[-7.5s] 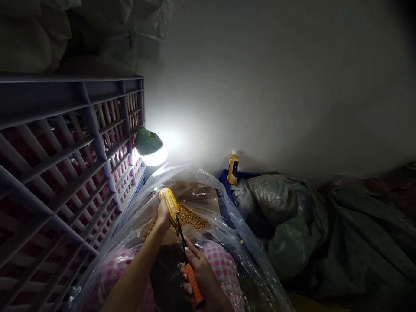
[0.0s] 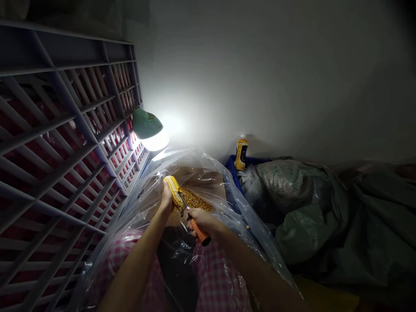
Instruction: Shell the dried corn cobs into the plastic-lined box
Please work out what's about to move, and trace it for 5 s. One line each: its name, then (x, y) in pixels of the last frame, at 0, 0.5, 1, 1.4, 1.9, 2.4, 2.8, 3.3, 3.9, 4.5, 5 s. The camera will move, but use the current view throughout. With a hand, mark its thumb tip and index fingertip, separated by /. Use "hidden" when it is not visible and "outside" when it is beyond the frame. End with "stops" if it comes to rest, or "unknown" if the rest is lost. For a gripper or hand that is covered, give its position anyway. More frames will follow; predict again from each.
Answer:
dried yellow corn cob: (175, 192) (175, 192) (175, 191) (180, 192) (184, 197) (185, 196) (184, 194) (186, 190) (194, 181) (200, 178) (197, 179)
orange-handled screwdriver: (194, 224) (195, 220) (196, 219) (230, 240) (262, 187) (255, 177) stops
right hand: (190, 208)/(185, 219) (190, 207)/(186, 218) (191, 207)/(186, 216) (223, 229)/(218, 225) (262, 186)/(264, 181) (254, 173)/(257, 169) (202, 162)/(200, 161) (189, 179)/(184, 184) (204, 174)/(192, 179) (209, 172)/(204, 173) (204, 174)/(200, 174)

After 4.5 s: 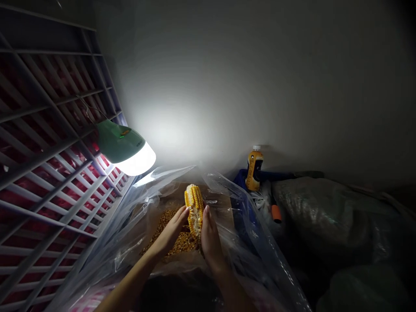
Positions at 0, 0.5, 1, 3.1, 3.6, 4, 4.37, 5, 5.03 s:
dried yellow corn cob: (195, 213) (191, 215) (189, 215) (178, 223) (178, 224) (183, 221) (183, 219) (188, 220) (189, 220)
left hand: (189, 209)/(195, 207) (178, 204)/(187, 205) (179, 204)/(187, 206) (173, 199)/(176, 206) (168, 203)/(174, 205) (176, 202)/(185, 209) (175, 205)/(179, 215) (179, 204)/(178, 205) (180, 204)/(180, 205)
right hand: (207, 208)/(202, 202) (201, 210)/(198, 204) (198, 211)/(197, 202) (182, 223)/(184, 211) (174, 226)/(184, 216) (185, 217)/(187, 212) (187, 215)/(187, 212) (196, 211)/(192, 211) (196, 212)/(192, 211)

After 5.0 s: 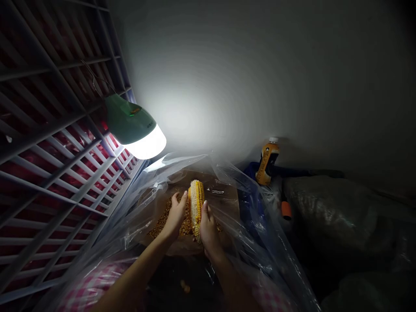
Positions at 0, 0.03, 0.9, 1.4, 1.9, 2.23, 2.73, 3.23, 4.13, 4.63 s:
dried yellow corn cob: (196, 208) (197, 208) (218, 221) (217, 219) (215, 220) (214, 222) (216, 211) (196, 190) (180, 215) (185, 219)
left hand: (187, 191)/(185, 192) (189, 192)/(188, 192) (213, 221)/(215, 226) (206, 213)/(208, 226) (209, 215)/(210, 224) (209, 221)/(206, 232) (200, 206)/(201, 207) (168, 179)/(177, 186) (184, 188)/(187, 193) (189, 191)/(191, 194)
right hand: (206, 200)/(200, 199) (205, 201)/(200, 199) (232, 188)/(224, 195) (236, 189)/(229, 193) (232, 190)/(227, 194) (227, 192)/(223, 196) (236, 191)/(232, 194) (224, 194)/(220, 189) (190, 212)/(184, 237) unknown

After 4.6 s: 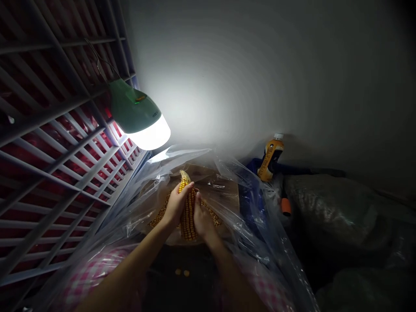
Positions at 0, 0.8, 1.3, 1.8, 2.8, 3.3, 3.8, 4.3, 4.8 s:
dried yellow corn cob: (188, 210) (193, 215) (192, 223) (196, 221) (186, 210) (183, 204) (174, 197) (174, 197) (177, 199)
left hand: (193, 182)/(194, 185) (201, 187)/(200, 194) (198, 190)/(202, 198) (207, 195)/(205, 201) (189, 181)/(188, 188) (178, 175)/(182, 182) (162, 169)/(172, 174) stops

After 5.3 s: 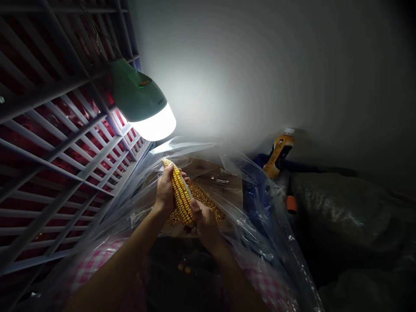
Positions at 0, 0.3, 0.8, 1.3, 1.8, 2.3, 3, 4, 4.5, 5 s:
dried yellow corn cob: (181, 194) (180, 193) (179, 192) (181, 193) (183, 196) (182, 192) (179, 191) (179, 189) (202, 176) (208, 182)
left hand: (173, 165)/(180, 170) (172, 164)/(179, 169) (171, 163)/(178, 168) (174, 163)/(182, 168) (181, 166)/(185, 172) (173, 163)/(178, 168) (167, 163)/(173, 169) (163, 162)/(171, 168) (179, 164)/(190, 166) (197, 179)/(200, 167)
right hand: (191, 200)/(185, 213) (197, 198)/(185, 210) (191, 203)/(183, 211) (206, 192)/(187, 196) (190, 202)/(187, 216) (204, 195)/(195, 189) (196, 197)/(188, 211) (200, 193)/(186, 205) (222, 183)/(221, 183) (232, 184)/(230, 183)

